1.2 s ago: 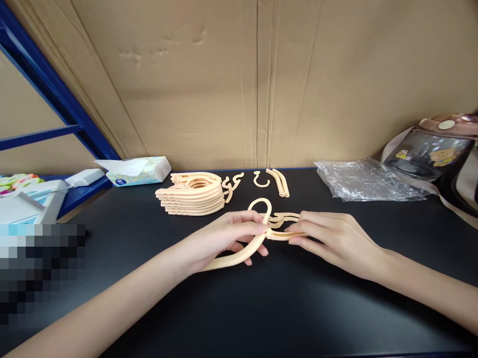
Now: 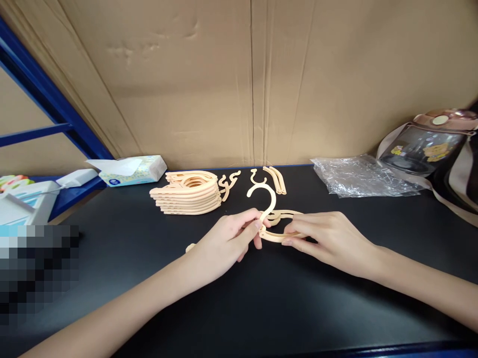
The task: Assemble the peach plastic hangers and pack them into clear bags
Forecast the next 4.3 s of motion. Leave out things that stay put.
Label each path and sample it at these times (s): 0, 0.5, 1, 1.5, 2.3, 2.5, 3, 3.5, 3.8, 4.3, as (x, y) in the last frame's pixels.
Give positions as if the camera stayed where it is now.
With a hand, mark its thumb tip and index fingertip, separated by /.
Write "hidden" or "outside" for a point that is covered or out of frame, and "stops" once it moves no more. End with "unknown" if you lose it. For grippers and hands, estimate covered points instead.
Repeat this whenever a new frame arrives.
peach folding hanger body with hook: (264, 232) (264, 232) (263, 233) (264, 230) (262, 228) (267, 235) (282, 241) (293, 228) (295, 233) (296, 244)
left hand: (267, 220)/(268, 236) (272, 222)/(279, 229) (273, 225)/(279, 236) (269, 220)/(274, 237) (268, 233)/(250, 247) (266, 241)/(253, 251) (277, 259)/(262, 249) (261, 241)/(263, 241) (261, 247)/(263, 248) (269, 262)/(273, 256)
right hand: (287, 237)/(291, 244) (288, 236)/(285, 238) (286, 237)/(290, 243) (282, 235)/(293, 247) (300, 232)/(285, 225) (294, 232)/(275, 218) (293, 233)/(287, 230) (299, 217)/(302, 222) (302, 222)/(301, 220) (300, 230)/(297, 236)

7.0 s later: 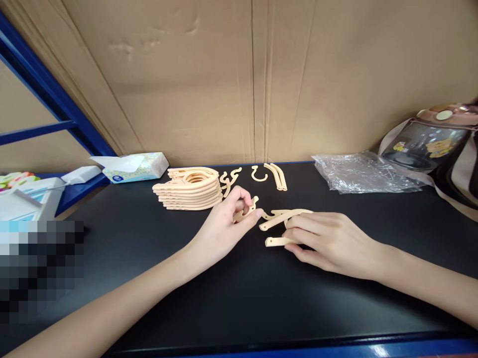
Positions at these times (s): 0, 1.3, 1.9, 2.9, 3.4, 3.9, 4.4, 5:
peach folding hanger body with hook: (290, 227) (307, 208) (306, 207) (300, 216) (297, 219) (294, 222) (291, 226) (292, 231)
peach notched hanger end piece: (248, 210) (259, 227) (254, 227) (243, 247) (241, 247) (241, 251) (250, 258) (255, 253)
left hand: (261, 210)/(247, 212) (274, 234)/(256, 238) (271, 218)/(261, 233) (274, 235)/(268, 263) (271, 238)/(263, 263) (270, 243)/(266, 264) (273, 248)/(265, 273) (257, 245)/(253, 263)
right hand: (290, 243)/(289, 244) (293, 227)/(294, 231) (294, 229)/(296, 233) (291, 242)/(291, 244) (290, 245)/(288, 248) (286, 249)/(286, 249) (286, 256)/(288, 254) (284, 255)/(289, 254)

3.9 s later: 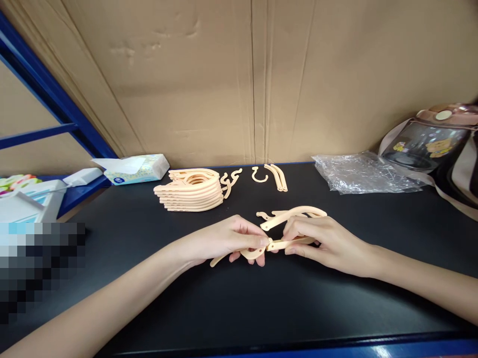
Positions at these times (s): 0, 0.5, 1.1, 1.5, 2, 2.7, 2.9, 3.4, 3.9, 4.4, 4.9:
peach folding hanger body with hook: (294, 223) (292, 227) (293, 232) (293, 243) (287, 242) (288, 243) (289, 243) (290, 242) (289, 244) (290, 245) (289, 241)
peach notched hanger end piece: (242, 252) (251, 259) (256, 254) (259, 251) (257, 248) (260, 245) (261, 245) (262, 244) (261, 246) (261, 247) (257, 242)
left hand: (271, 243)/(267, 264) (274, 249)/(266, 274) (258, 246)/(254, 264) (269, 256)/(260, 258) (274, 256)/(263, 248) (282, 256)/(263, 249) (282, 257)/(263, 248) (283, 256)/(263, 246) (283, 257)/(263, 249) (280, 260)/(262, 251) (280, 255)/(260, 244)
right hand: (287, 250)/(287, 250) (286, 256)/(289, 254) (285, 256)/(290, 255) (290, 254)/(288, 252) (292, 251)/(288, 251) (287, 255)/(290, 252) (286, 256)/(291, 252) (286, 256)/(293, 252) (285, 259)/(295, 253) (287, 260)/(295, 255) (287, 251)/(294, 248)

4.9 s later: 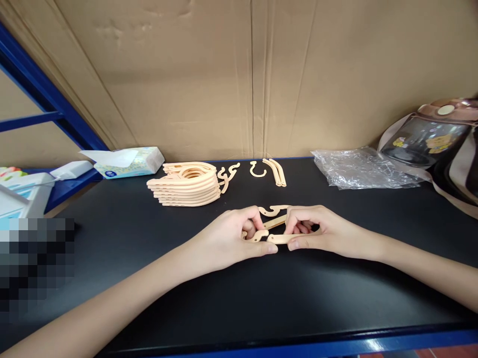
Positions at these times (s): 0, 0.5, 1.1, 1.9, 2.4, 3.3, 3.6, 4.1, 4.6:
peach folding hanger body with hook: (288, 236) (288, 237) (288, 239) (289, 239) (289, 241) (293, 241) (299, 234) (303, 236) (304, 236)
peach notched hanger end piece: (255, 237) (259, 239) (259, 241) (256, 243) (254, 252) (251, 252) (250, 250) (249, 251) (247, 248)
left hand: (279, 250)/(258, 239) (280, 249)/(264, 242) (280, 250)/(261, 245) (276, 249)/(264, 249) (271, 253)/(260, 255) (265, 257)/(261, 255) (264, 253)/(261, 252) (274, 254)/(276, 243) (252, 214)/(262, 207)
right hand: (285, 246)/(293, 244) (287, 249)/(293, 244) (286, 253)/(295, 248) (285, 251)/(294, 248) (286, 253)/(294, 250) (289, 253)/(296, 248) (296, 207)/(294, 208) stops

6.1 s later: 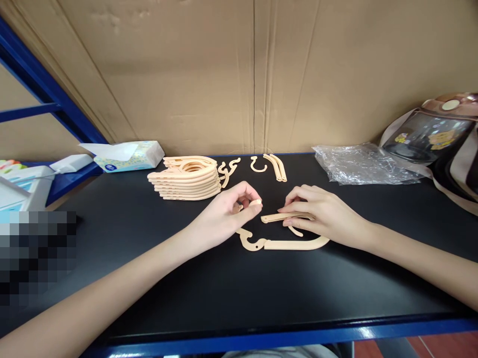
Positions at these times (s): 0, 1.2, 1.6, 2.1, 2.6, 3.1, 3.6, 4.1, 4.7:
peach folding hanger body with hook: (297, 231) (301, 227) (303, 225) (309, 231) (311, 231) (314, 234) stops
peach notched hanger end piece: (246, 241) (245, 254) (245, 252) (250, 283) (253, 292) (262, 311) (270, 321) (276, 326) (283, 333)
peach notched hanger end piece: (250, 205) (243, 212) (245, 209) (248, 213) (247, 214) (249, 212) (248, 208) stops
left hand: (263, 206)/(259, 208) (258, 220)/(258, 225) (265, 217)/(257, 218) (270, 214)/(269, 223) (268, 211)/(271, 209) (271, 211)/(272, 214) (268, 211)/(273, 203) (267, 211)/(272, 206) (265, 213)/(271, 209)
right hand: (285, 221)/(280, 216) (287, 210)/(282, 213) stops

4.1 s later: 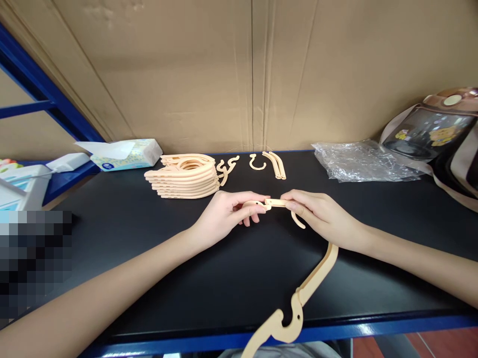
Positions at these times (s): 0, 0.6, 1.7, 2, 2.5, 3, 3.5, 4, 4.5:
peach notched hanger end piece: (273, 324) (281, 332) (258, 309) (245, 287) (252, 297) (256, 303) (265, 318) (260, 316) (256, 313)
left hand: (265, 209)/(270, 204) (263, 211)/(269, 207) (269, 208)/(268, 213) (271, 211)/(268, 213) (264, 211)/(272, 202) (258, 204)/(267, 200) (264, 208)/(271, 207) (265, 207)/(268, 212) (269, 208)/(268, 214)

